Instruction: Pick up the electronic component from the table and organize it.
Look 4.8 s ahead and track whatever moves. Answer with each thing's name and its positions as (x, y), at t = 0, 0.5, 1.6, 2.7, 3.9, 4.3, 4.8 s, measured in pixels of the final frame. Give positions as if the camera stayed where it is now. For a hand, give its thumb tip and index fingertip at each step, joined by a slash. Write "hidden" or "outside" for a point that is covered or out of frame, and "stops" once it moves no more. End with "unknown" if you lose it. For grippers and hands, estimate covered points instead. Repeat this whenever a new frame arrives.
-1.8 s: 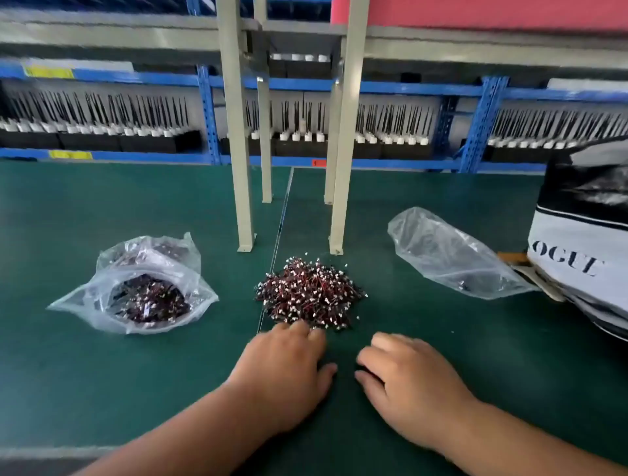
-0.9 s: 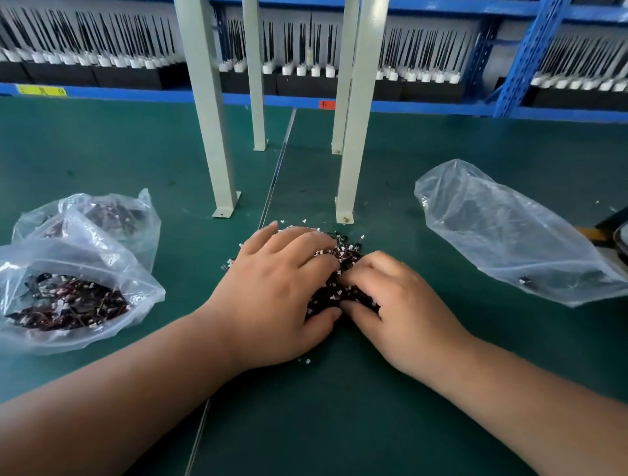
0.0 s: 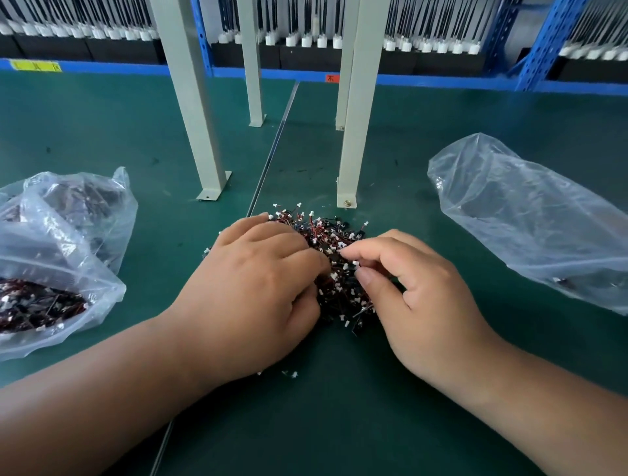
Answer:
pile of wired electronic components: (316, 253) (302, 246) (275, 242) (278, 248) stops
small circuit board with wire: hidden hidden hidden hidden (413, 304) (398, 311) (393, 309)
left hand: (302, 281)/(309, 277) (342, 302)/(353, 272) (339, 308)/(358, 292) (361, 317)/(373, 295) (362, 347)/(357, 322) (369, 334)/(365, 323) (339, 323)/(348, 312)
right hand: (362, 270)/(341, 253) (337, 298)/(335, 244) (411, 266)/(404, 249) (414, 315)/(389, 313) (429, 290)/(396, 273) (406, 308)/(387, 304) (415, 295)/(390, 287)

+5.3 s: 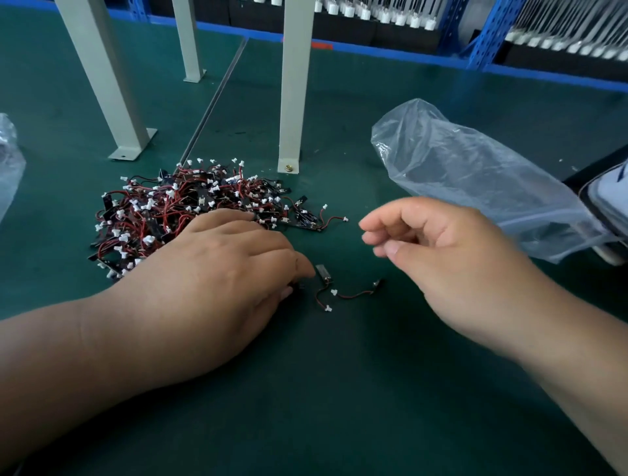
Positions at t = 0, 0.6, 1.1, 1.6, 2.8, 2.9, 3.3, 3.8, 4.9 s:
small circuit board with wire: (376, 286) (361, 285) (345, 273) stops
small circuit board with wire: hidden hidden hidden (329, 309) (389, 242) (385, 254) (368, 275) hidden hidden
small circuit board with wire: hidden hidden hidden hidden (305, 342) (308, 342) (309, 338) (301, 308) (306, 314)
left hand: (277, 288)/(295, 282) (273, 275)/(308, 277) (272, 294)/(284, 274) (309, 311)/(305, 293) (293, 331)/(325, 332) (290, 333)/(328, 329) (309, 316)/(310, 323) (297, 301)/(295, 302) (303, 301)/(301, 307)
right hand: (385, 246)/(360, 234) (359, 284)/(337, 279) (351, 290)/(345, 263) (343, 300)/(355, 311) (394, 251)/(381, 237) (382, 270)/(370, 250) (399, 273)/(376, 258) (362, 325)/(350, 304) (370, 307)/(358, 248)

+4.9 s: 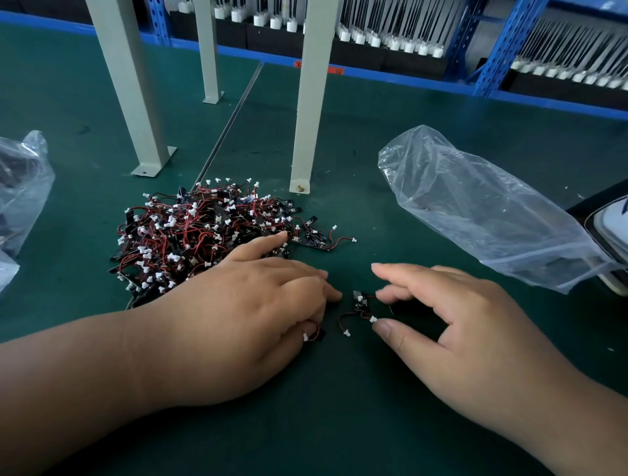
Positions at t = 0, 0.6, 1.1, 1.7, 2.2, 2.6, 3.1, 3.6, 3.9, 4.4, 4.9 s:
small circuit board with wire: hidden (391, 303) (383, 277) (385, 294) (389, 296) (392, 298) (392, 298) (392, 298) (392, 298) (392, 301) (381, 295)
small circuit board with wire: (315, 334) (317, 346) (318, 348) (317, 343) (354, 334) (388, 326) (422, 316) (405, 303) stops
small circuit board with wire: hidden hidden hidden hidden hidden hidden hidden hidden (312, 319) (327, 323) (328, 323)
left hand: (312, 320)/(311, 326) (315, 332)/(314, 341) (315, 338)/(313, 346) (318, 328)/(310, 336) unknown
right hand: (377, 329)/(367, 270) (376, 348)/(380, 231) (367, 352)/(384, 228) (374, 342)/(386, 235) (369, 345)/(369, 315) (398, 309)/(398, 322) (424, 313)/(423, 318) (426, 291)/(405, 288) (420, 308)/(395, 290) (395, 307)/(386, 294) (392, 307)/(373, 290)

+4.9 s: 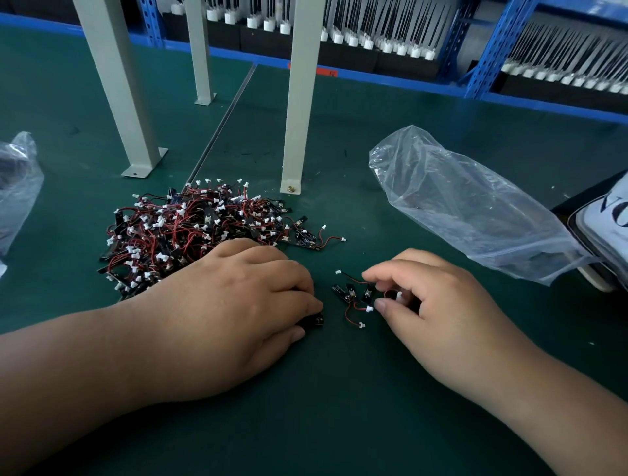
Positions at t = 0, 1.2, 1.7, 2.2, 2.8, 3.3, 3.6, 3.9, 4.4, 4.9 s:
small circuit board with wire: hidden hidden (369, 301) (413, 257) (410, 301) (410, 304) (405, 297) stops
small circuit board with wire: (315, 320) (319, 348) (319, 348) (319, 354) (325, 345) (326, 339) (327, 341) (327, 341) (321, 348) (341, 377)
left hand: (304, 330)/(320, 314) (315, 330)/(301, 302) unknown
right hand: (379, 304)/(360, 288) (400, 287)/(386, 282) (368, 299)/(360, 281) (429, 264)/(429, 272) (411, 308)/(418, 305) (426, 309)/(405, 280) (425, 293)/(404, 258) (397, 309)/(378, 302) (357, 414)/(306, 369) (351, 385)/(314, 352)

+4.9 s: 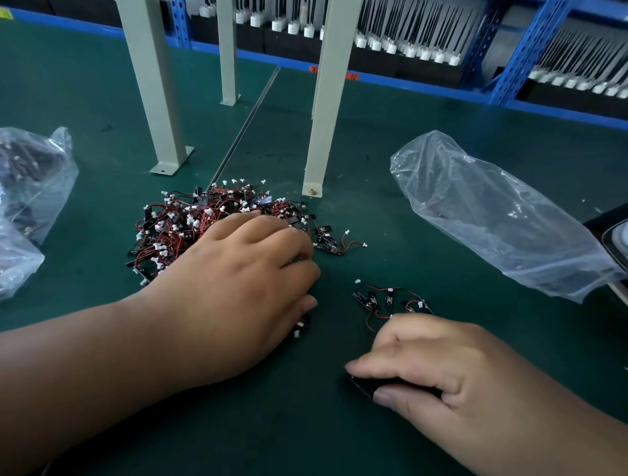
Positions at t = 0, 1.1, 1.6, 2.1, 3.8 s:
small circuit board with wire: (361, 386) (385, 393) (397, 362) (440, 342) (430, 340)
left hand: (312, 295)/(304, 280) (339, 324)/(319, 318) (340, 335)/(327, 328) (345, 344)/(325, 331) (303, 353)/(324, 335)
right hand: (372, 395)/(335, 359) (374, 377)/(385, 350) (404, 358)/(409, 343) (446, 326)/(474, 338) (444, 348)/(447, 341)

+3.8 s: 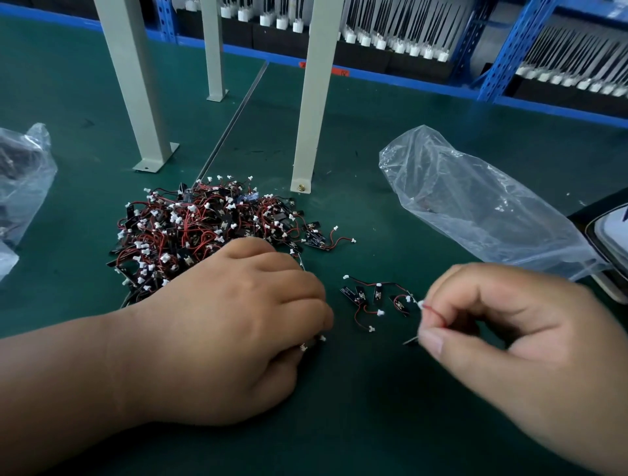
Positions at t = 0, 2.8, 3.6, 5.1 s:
small circuit board with wire: (312, 343) (330, 327) (334, 336) (370, 353)
left hand: (290, 350)/(312, 332) (304, 332)/(308, 329) (296, 343)/(296, 335) unknown
right hand: (429, 342)/(433, 334) (410, 367)/(422, 376) (401, 347)/(406, 358) (361, 366)/(348, 349)

